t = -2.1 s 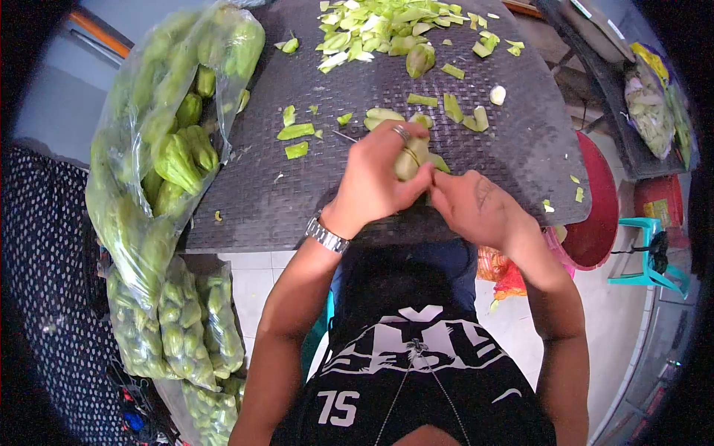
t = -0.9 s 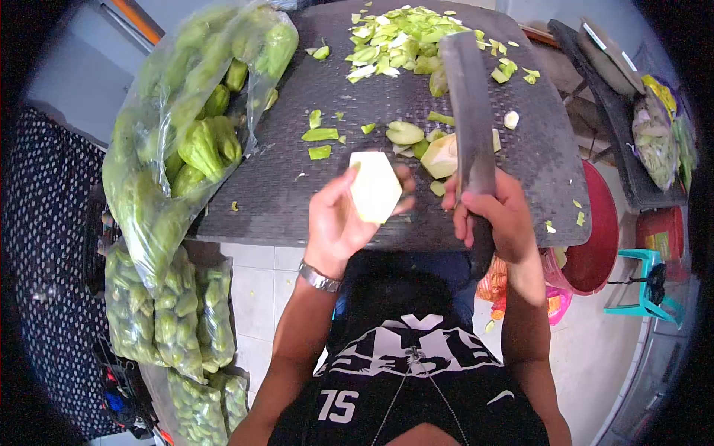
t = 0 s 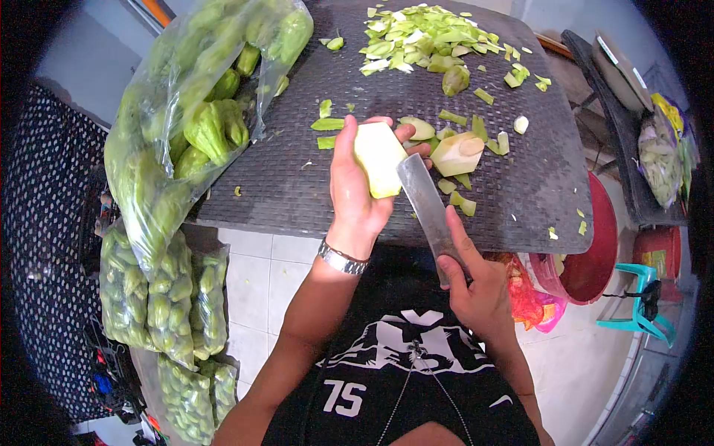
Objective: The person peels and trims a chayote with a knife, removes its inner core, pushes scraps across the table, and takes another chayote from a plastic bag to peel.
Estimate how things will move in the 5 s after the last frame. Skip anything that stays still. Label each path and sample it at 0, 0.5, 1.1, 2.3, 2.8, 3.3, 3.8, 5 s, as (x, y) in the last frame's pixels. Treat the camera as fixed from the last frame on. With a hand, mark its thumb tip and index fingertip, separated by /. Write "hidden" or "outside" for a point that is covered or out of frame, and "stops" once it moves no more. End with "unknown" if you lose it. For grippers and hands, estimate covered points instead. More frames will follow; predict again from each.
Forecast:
large knife with black handle: (440, 234) (437, 238) (435, 246) (396, 212) (401, 219) (390, 224) (447, 212) (431, 234)
peeled chayote half: (379, 158) (386, 162) (384, 157) (371, 159) (361, 158) (343, 158) (360, 155) (369, 150)
left hand: (344, 119)/(387, 122) (348, 123)/(394, 125) (342, 129)/(386, 126) (326, 133)/(361, 122) (310, 137)/(347, 125) (290, 150)/(320, 122) (330, 128)/(359, 124) (340, 115)/(379, 112)
right hand: (448, 260)/(452, 209) (441, 265)/(444, 212) (440, 269)/(437, 215) (439, 263)/(407, 222) (437, 273)/(405, 226) (419, 274)/(390, 227) (454, 232)/(456, 188) (441, 254)/(440, 208)

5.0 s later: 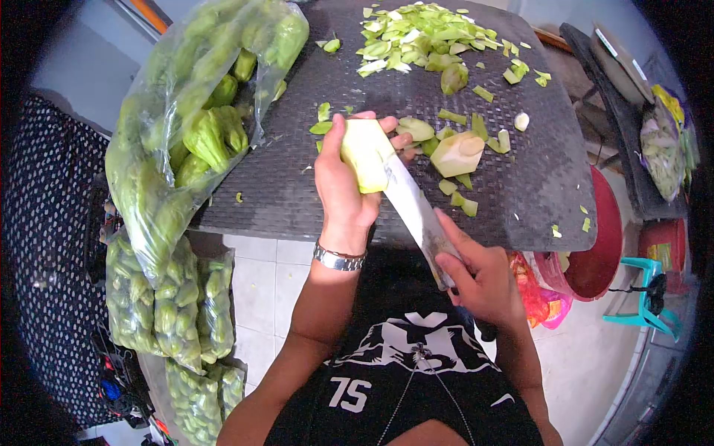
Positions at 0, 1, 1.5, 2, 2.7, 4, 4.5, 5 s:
large knife with black handle: (432, 236) (454, 230) (555, 178) (640, 247) (549, 215) (450, 230) (445, 229) (441, 227)
peeled chayote half: (367, 154) (382, 163) (370, 166) (619, 203) hidden hidden hidden hidden
peeled chayote half: (457, 154) (457, 154) (457, 154) (457, 154) (486, 166) (380, 149) (386, 149) (390, 146)
left hand: (336, 119)/(376, 115) (344, 134)/(383, 130) (354, 137)/(376, 136) (570, 125)/(576, 142) (478, 174)/(482, 147) (355, 108)/(391, 116) (364, 106)/(399, 116) (366, 103)/(403, 115)
right hand: (443, 256)/(440, 210) (466, 240)/(451, 201) (554, 170)/(560, 143) (649, 243)/(658, 218) (550, 213)/(565, 183) (450, 249)/(458, 195) (449, 257)/(452, 202) (443, 251)/(446, 198)

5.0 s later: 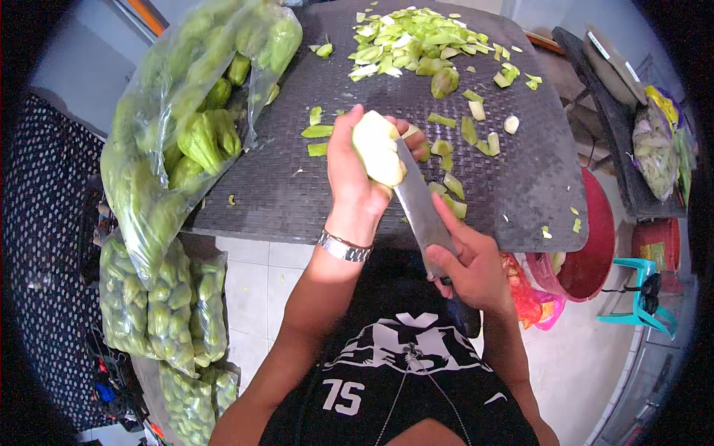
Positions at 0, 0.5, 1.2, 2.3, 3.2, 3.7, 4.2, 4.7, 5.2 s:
large knife with black handle: (430, 229) (425, 230) (451, 217) (399, 194) (439, 212) (422, 220) (422, 223) (424, 224) (520, 180)
peeled chayote half: (378, 148) (377, 151) (383, 147) (367, 144) (354, 139) (364, 139) (379, 146) (382, 144) (325, 141)
left hand: (356, 107)/(392, 118) (349, 111)/(381, 121) (349, 114)/(383, 119) (316, 113)/(353, 114) (314, 106)/(349, 107) (330, 105)/(375, 102) (339, 116)/(383, 111) (338, 118)/(376, 116) (301, 119)/(330, 116)
right hand: (431, 252)/(434, 199) (424, 253)/(430, 203) (446, 237)/(449, 190) (437, 251)/(413, 203) (447, 235)/(449, 186) (430, 238)/(429, 191) (427, 240)/(426, 197) (431, 225)/(414, 193) (517, 165)/(513, 145)

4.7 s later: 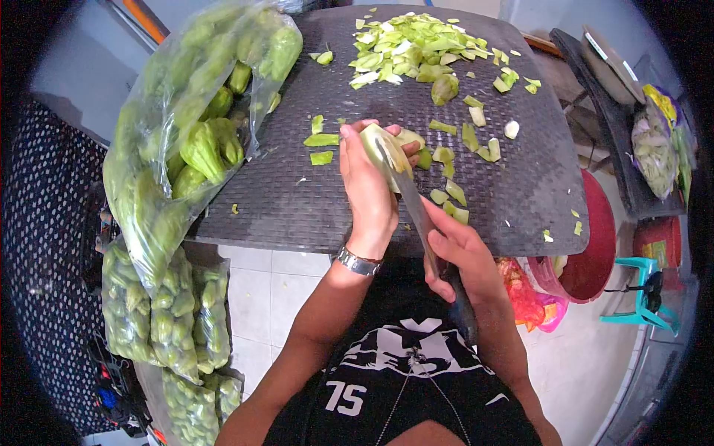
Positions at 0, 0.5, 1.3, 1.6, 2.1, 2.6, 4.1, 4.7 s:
large knife with black handle: (427, 232) (520, 186) (569, 222) (534, 214) (528, 221) (496, 192) (440, 240) (418, 238)
peeled chayote half: (385, 154) (327, 151) hidden hidden hidden hidden hidden hidden
whole green chayote: (202, 153) (202, 153) (202, 153) (202, 153) (206, 152) (215, 116) (408, 196) (420, 199)
bunch of chayote peel scraps: (444, 167) (444, 167) (444, 167) (444, 167) (444, 167) (440, 163) (464, 112) (464, 112)
left hand: (341, 128)/(378, 125) (304, 129)/(332, 126) (394, 115)/(407, 121) (224, 116)/(225, 142) (190, 165)/(216, 127) (220, 141)/(214, 81) (416, 225)/(406, 181) (431, 236)/(417, 181)
right hand: (434, 233)/(416, 201) (518, 171)/(514, 151) (580, 213)/(579, 192) (541, 209)/(546, 187) (529, 222)/(532, 197) (526, 199)/(520, 189) (473, 232)/(480, 222) (450, 232)/(459, 211)

